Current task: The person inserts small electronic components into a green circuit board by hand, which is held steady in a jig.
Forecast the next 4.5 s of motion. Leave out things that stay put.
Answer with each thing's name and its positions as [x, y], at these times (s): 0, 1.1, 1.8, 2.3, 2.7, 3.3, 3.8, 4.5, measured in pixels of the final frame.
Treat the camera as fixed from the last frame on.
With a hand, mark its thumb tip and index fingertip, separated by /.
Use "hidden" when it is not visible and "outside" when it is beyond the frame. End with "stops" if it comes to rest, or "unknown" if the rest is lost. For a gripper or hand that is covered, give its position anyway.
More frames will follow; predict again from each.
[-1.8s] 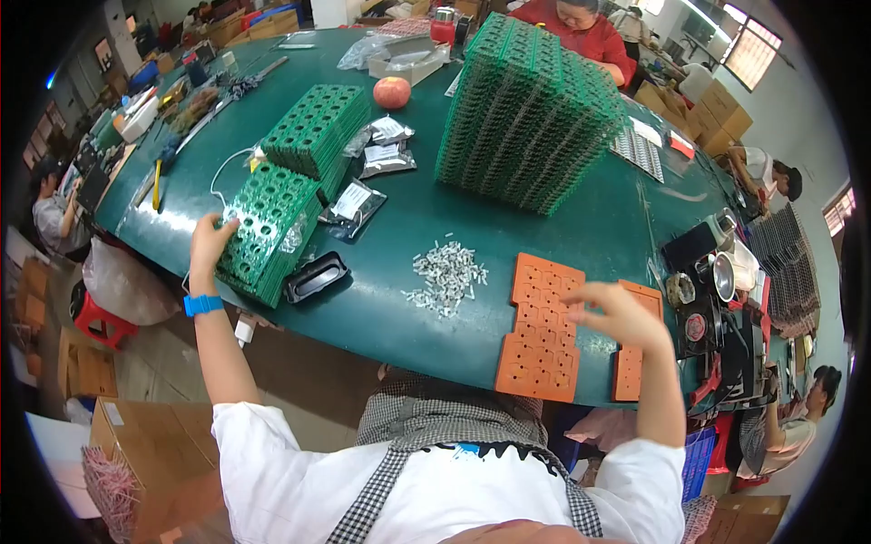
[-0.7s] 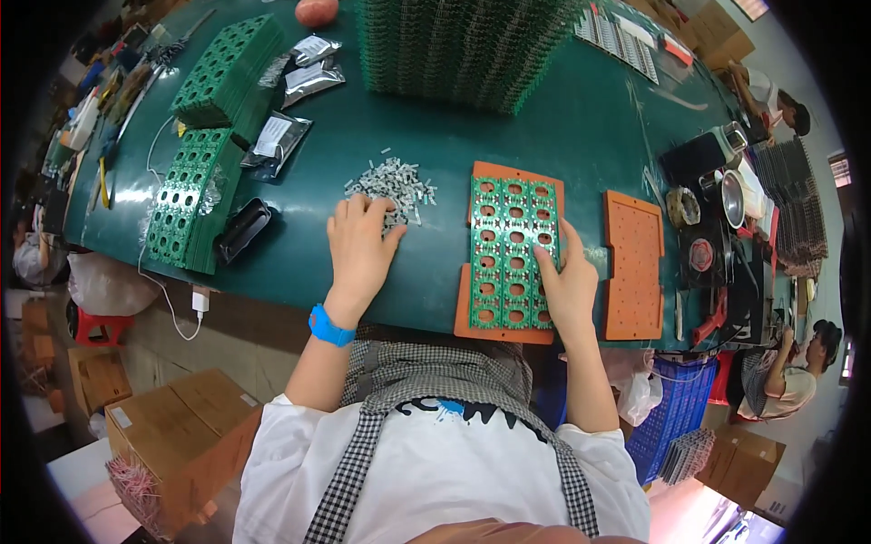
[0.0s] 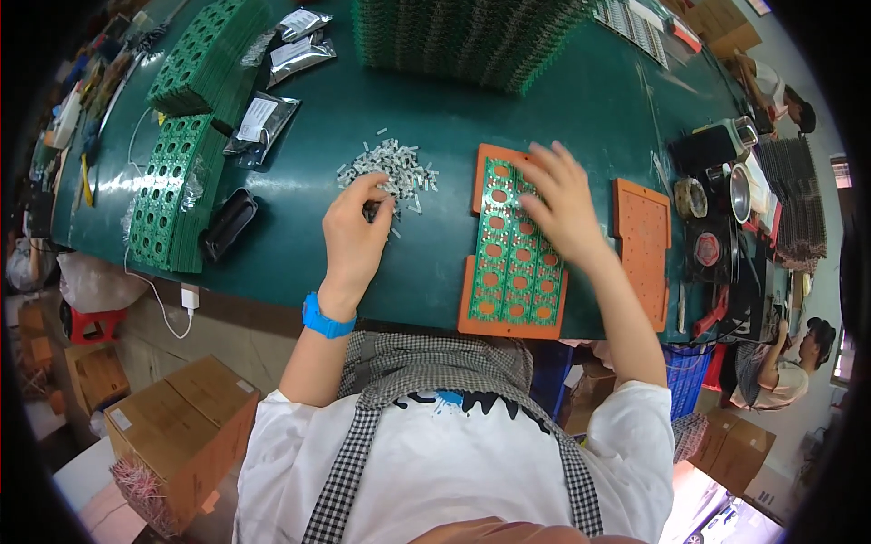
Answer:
handful of small electronic components: [372, 208] [455, 235] [442, 238] [445, 230] [455, 242] [458, 245] [439, 239] [458, 245]
left hand: [390, 202]/[386, 189] [448, 234]/[456, 225] [449, 237]/[453, 234] [443, 229]/[452, 216] [449, 239]/[457, 233] [460, 247]/[463, 236] [450, 239]/[455, 231] [452, 241]/[457, 228]
right hand: [523, 200]/[523, 158] [501, 194]/[501, 199] [518, 170]/[520, 171] [515, 173]/[516, 172] [516, 184]/[515, 176] [490, 236]/[488, 232] [512, 197]/[518, 196] [508, 197]/[514, 192]

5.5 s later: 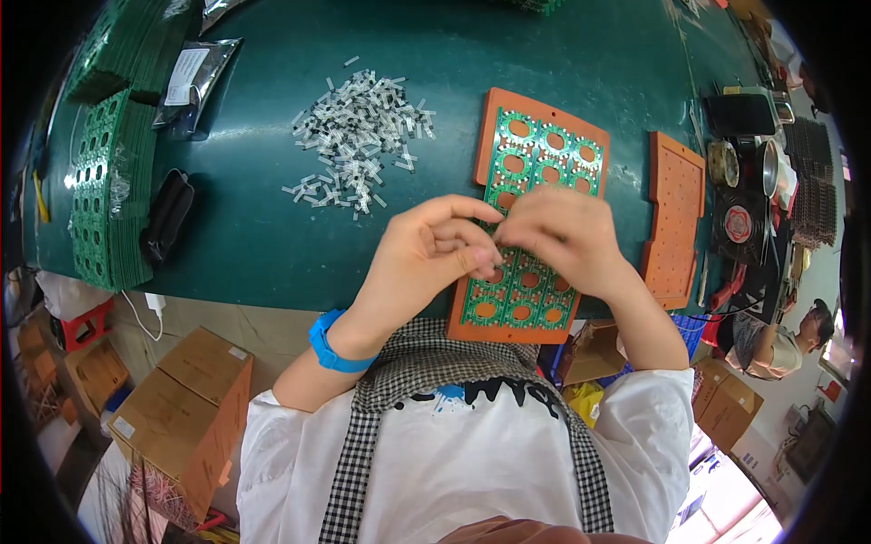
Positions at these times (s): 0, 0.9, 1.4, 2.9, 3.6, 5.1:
handful of small electronic components: [493, 248] [474, 234] [486, 240] [476, 246] hidden hidden
left hand: [488, 252]/[497, 216] [466, 226]/[461, 198] [473, 228]/[470, 206] [469, 245]/[479, 183] [431, 234]/[431, 226] [469, 306]/[475, 275]
right hand: [510, 234]/[511, 224] [520, 185]/[527, 177] [510, 220]/[515, 196] [496, 270]/[493, 255] [514, 258]/[523, 249] [489, 311]/[488, 292]

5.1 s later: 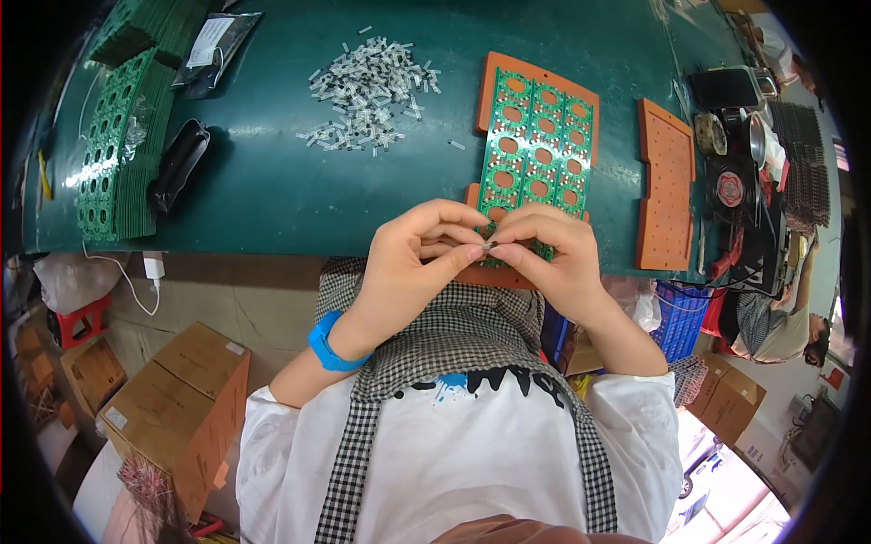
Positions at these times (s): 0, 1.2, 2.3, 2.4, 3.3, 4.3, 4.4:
left hand: [475, 247]/[480, 217] [454, 231]/[462, 212] [445, 153]/[442, 140] [447, 151]/[446, 141] [491, 224]/[490, 196] [385, 154]/[378, 144] [389, 148]/[383, 140]
right hand: [495, 255]/[493, 235] [498, 238]/[513, 229] [541, 236]/[544, 233] [540, 238]/[546, 233] [531, 259]/[535, 248] [544, 213]/[551, 206] [544, 215]/[549, 207]

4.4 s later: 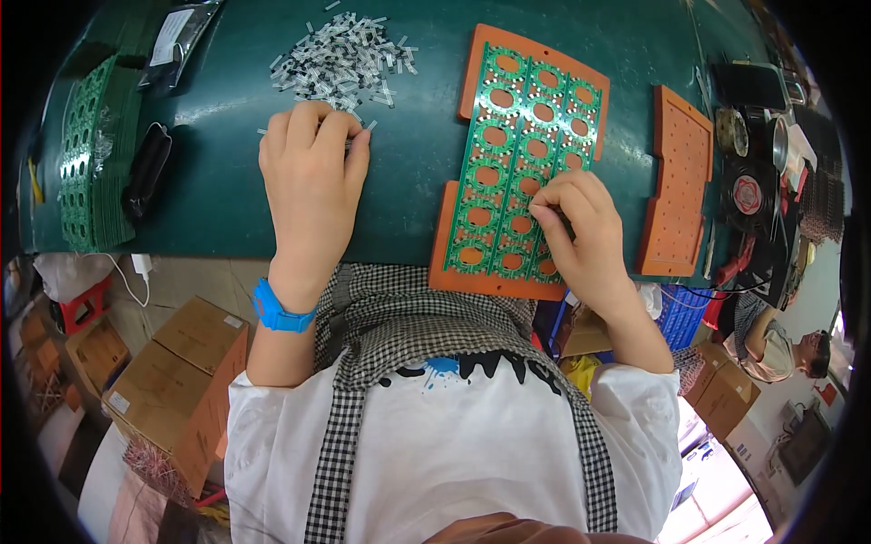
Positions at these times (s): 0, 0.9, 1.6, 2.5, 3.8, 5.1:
left hand: [363, 137]/[355, 129] [466, 213]/[470, 171] [373, 143]/[363, 123] [461, 184]/[467, 146] [454, 172]/[462, 135] [444, 143]/[447, 130]
right hand: [538, 212]/[543, 204] [532, 225]/[538, 211] [553, 178]/[553, 170] [530, 205]/[533, 176] [547, 159]/[547, 127] [557, 103]/[564, 97]

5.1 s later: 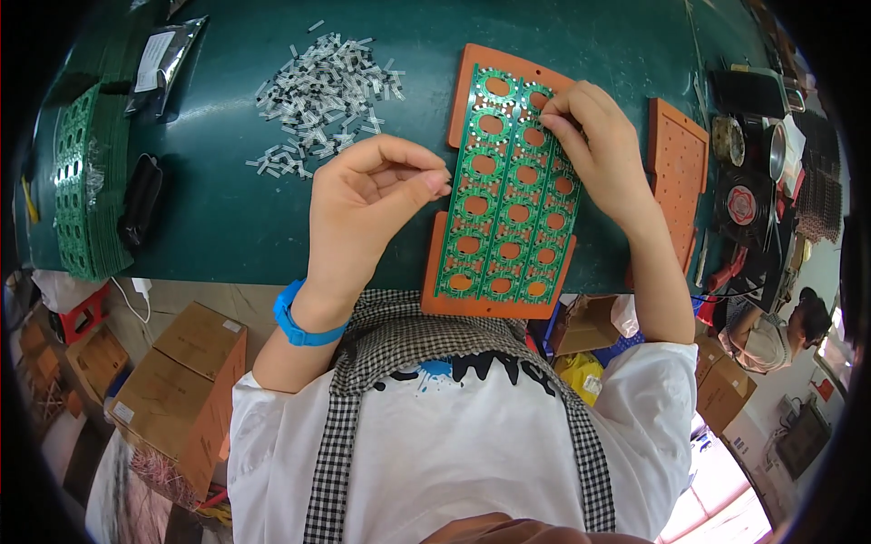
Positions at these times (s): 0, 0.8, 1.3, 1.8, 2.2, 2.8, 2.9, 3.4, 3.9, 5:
handful of small electronic components: hidden hidden [314, 165] [479, 192] [477, 206] [433, 186] [432, 185] [473, 208] [498, 224] [512, 260]
left hand: [432, 174]/[435, 159] [363, 166]/[345, 139] [345, 145]/[343, 137] [463, 193]/[462, 145] [472, 211]/[482, 178] [430, 192]/[422, 178] [431, 193]/[422, 181] [461, 214]/[463, 202] [486, 235]/[505, 210] [496, 263]/[503, 252]
right hand: [548, 121]/[556, 115] [562, 89]/[563, 84] [555, 92]/[556, 84] [490, 194]/[488, 172] [538, 163]/[537, 155] [592, 97]/[593, 93] [590, 96]/[591, 93] [544, 171]/[541, 146] [507, 230]/[513, 219] [534, 235]/[526, 238]

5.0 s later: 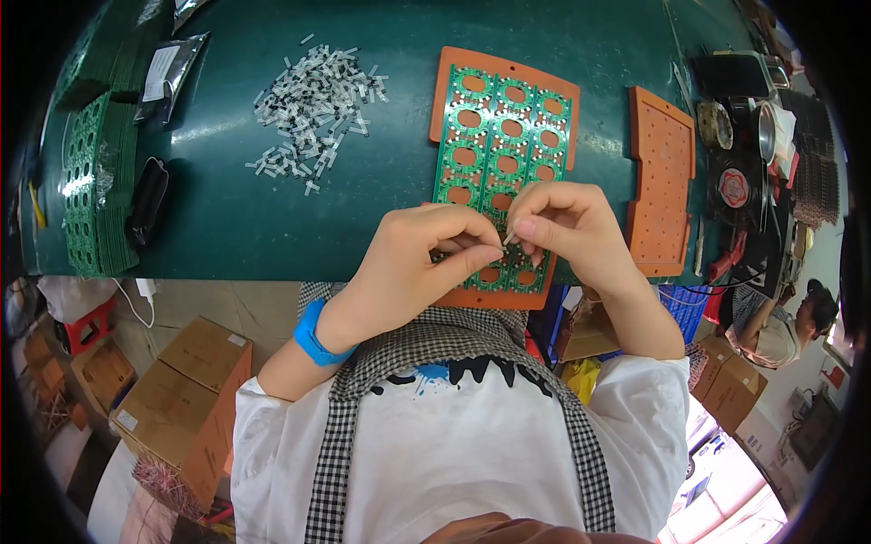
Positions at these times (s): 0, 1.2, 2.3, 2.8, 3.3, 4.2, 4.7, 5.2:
handful of small electronic components: [498, 249] [466, 212] [476, 226] hidden hidden hidden hidden hidden
handful of small electronic components: hidden hidden hidden hidden [337, 134] [479, 222] [483, 237] [494, 250]
left hand: [482, 253]/[488, 241] [459, 223]/[463, 199] [461, 231]/[462, 191] [401, 161]/[395, 120] [351, 123]/[349, 113] [465, 220]/[474, 191] [468, 228]/[483, 208] [484, 252]/[491, 241]
right hand: [517, 222]/[510, 226] [557, 122]/[552, 110] [556, 146]/[552, 130] [561, 176]/[562, 173] [564, 159]/[569, 157] [489, 237]/[494, 210] [488, 249]/[492, 232] [497, 261]/[501, 246]

